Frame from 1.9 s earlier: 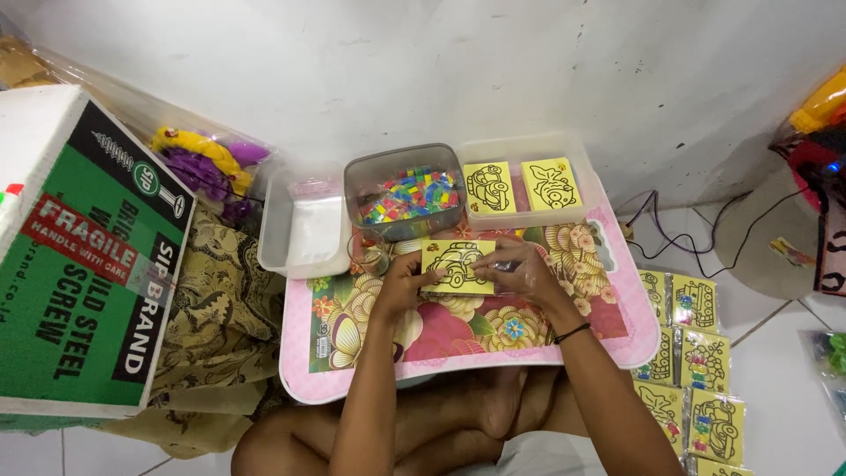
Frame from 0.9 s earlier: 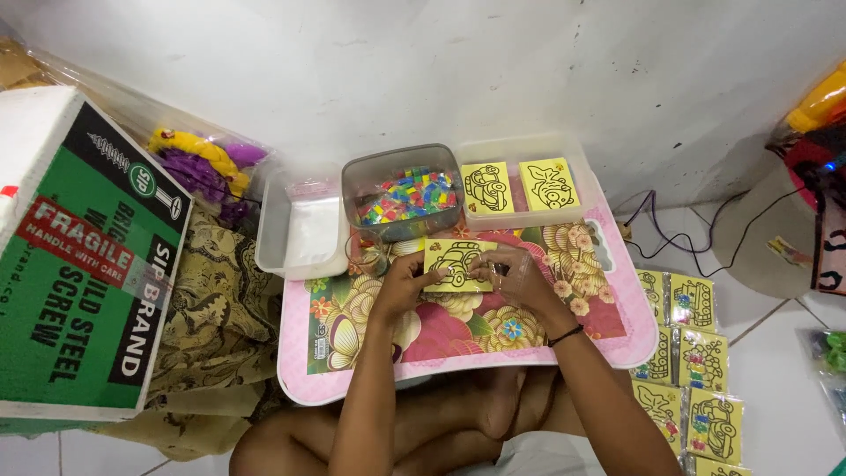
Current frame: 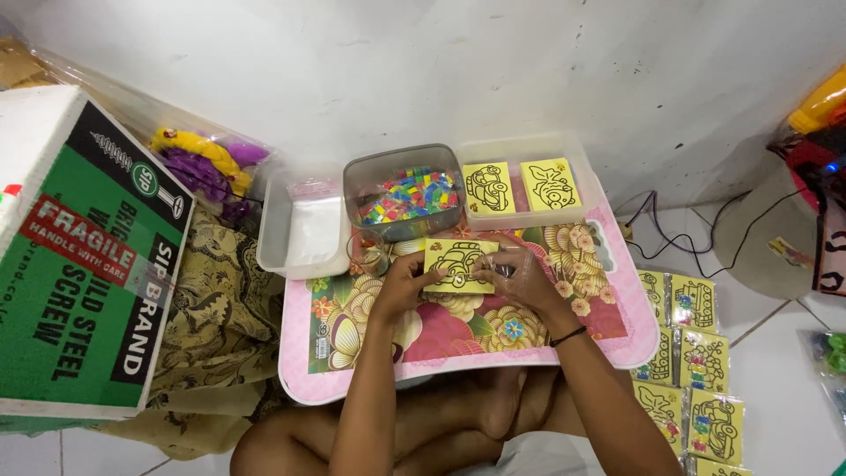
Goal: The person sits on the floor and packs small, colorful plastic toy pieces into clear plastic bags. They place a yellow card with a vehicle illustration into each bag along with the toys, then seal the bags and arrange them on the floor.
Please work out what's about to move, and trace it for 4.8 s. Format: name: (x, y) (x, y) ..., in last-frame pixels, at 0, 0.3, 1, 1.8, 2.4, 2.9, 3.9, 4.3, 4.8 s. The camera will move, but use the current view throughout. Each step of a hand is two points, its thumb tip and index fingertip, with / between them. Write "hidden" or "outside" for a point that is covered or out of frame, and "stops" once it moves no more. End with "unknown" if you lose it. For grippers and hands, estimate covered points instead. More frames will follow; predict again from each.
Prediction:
yellow card with car drawing: (460, 266) (460, 266) (461, 266) (458, 260) (460, 261) (464, 268) (444, 266) stops
clear plastic bag: (482, 268) (483, 268) (483, 269) (481, 259) (481, 259) (484, 264) (465, 261) (462, 269) (461, 268)
left hand: (444, 275)/(447, 264) (445, 276)/(447, 264) (445, 277)/(448, 269) (443, 274)/(444, 265) (446, 278)/(447, 270) (449, 281)/(448, 276) (431, 280)/(430, 276) stops
right hand: (474, 275)/(473, 270) (474, 277)/(475, 271) (473, 282)/(472, 274) (485, 256)/(496, 254) (484, 263)/(493, 261) (493, 263)/(500, 261) (552, 222)/(539, 238) (425, 198)/(421, 204) (385, 200)/(412, 220)

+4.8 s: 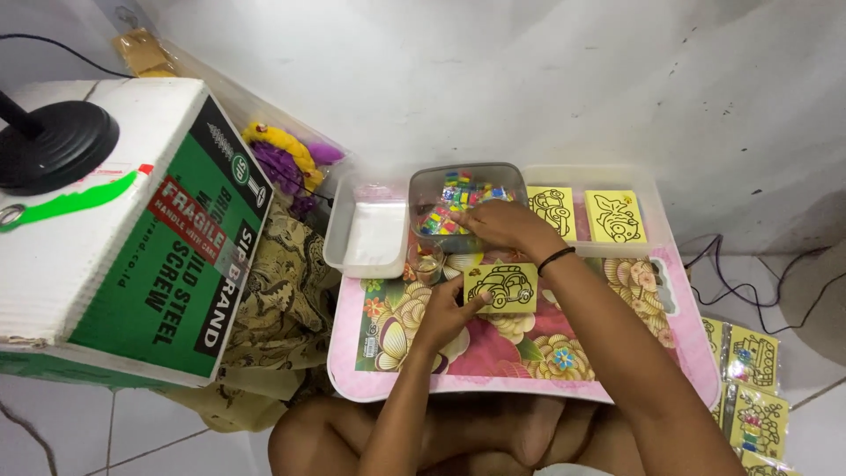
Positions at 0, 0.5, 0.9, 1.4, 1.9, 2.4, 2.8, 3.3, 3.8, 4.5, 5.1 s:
bunch of small colorful toy pieces: hidden hidden hidden (502, 205) (554, 233) (574, 267) (581, 267) (580, 265) (578, 264) (572, 268) (563, 278)
right hand: (452, 211)/(472, 233) (464, 221)/(484, 241) (484, 237)/(484, 232) (517, 206)/(501, 193) (562, 236)/(568, 228) (571, 280)/(571, 272) (574, 285)/(574, 271) (578, 278)/(576, 270) (579, 280)/(572, 271) (585, 274)/(597, 261) (580, 282)/(590, 258)

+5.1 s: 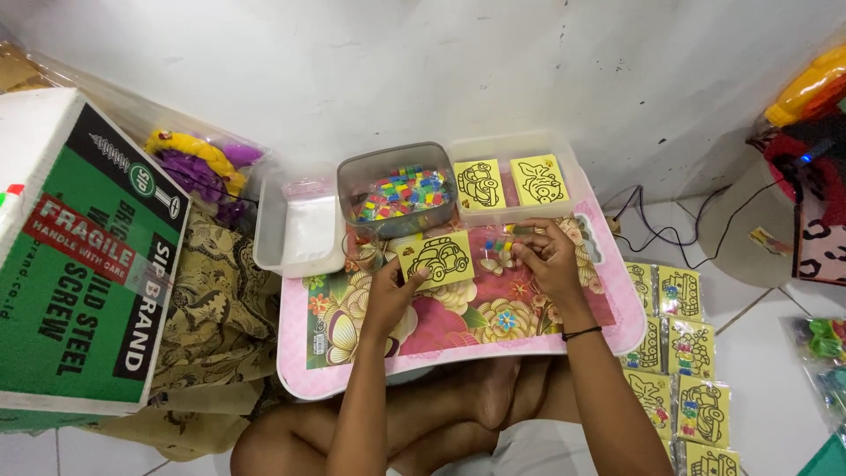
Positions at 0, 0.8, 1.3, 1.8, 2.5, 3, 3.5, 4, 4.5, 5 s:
yellow card with car drawing: (436, 260) (452, 274) (452, 277) (447, 272) (438, 281) (443, 281) stops
clear plastic bag: (457, 255) (470, 271) (469, 275) (460, 269) (451, 276) (456, 276) stops
bunch of small colorful toy pieces: (500, 246) (493, 263) (474, 274) (448, 263) (436, 267) (436, 268) (432, 266) stops
left hand: (426, 273)/(425, 268) (440, 285)/(440, 280) (438, 287)/(437, 286) (434, 286)/(432, 284) (426, 280)/(422, 289) (428, 283)/(427, 289) (424, 280)/(425, 276) stops
right hand: (515, 247)/(521, 222) (500, 264)/(506, 238) (487, 273)/(488, 253) (456, 263)/(466, 257) (456, 267)/(463, 270) (451, 265)/(460, 264) (450, 265)/(455, 266) (450, 259)/(451, 257) stops

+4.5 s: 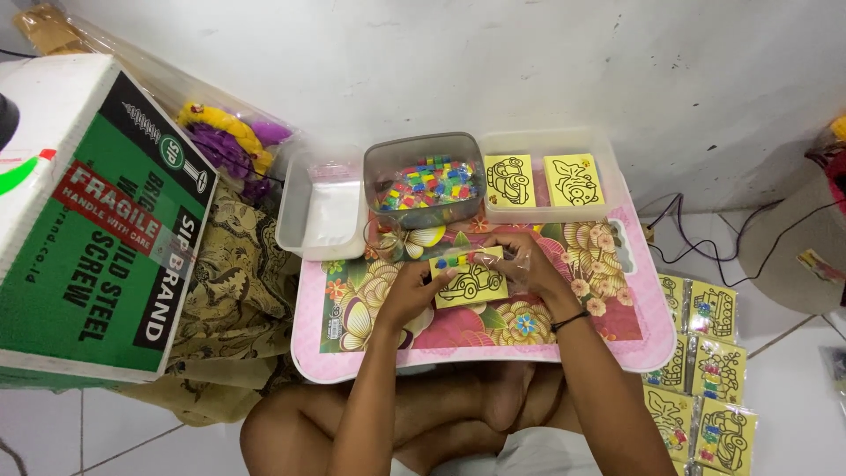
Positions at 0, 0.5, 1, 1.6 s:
right hand: (476, 258)/(477, 256) (476, 262)/(475, 255) (472, 266)/(479, 263) (517, 233)/(498, 231)

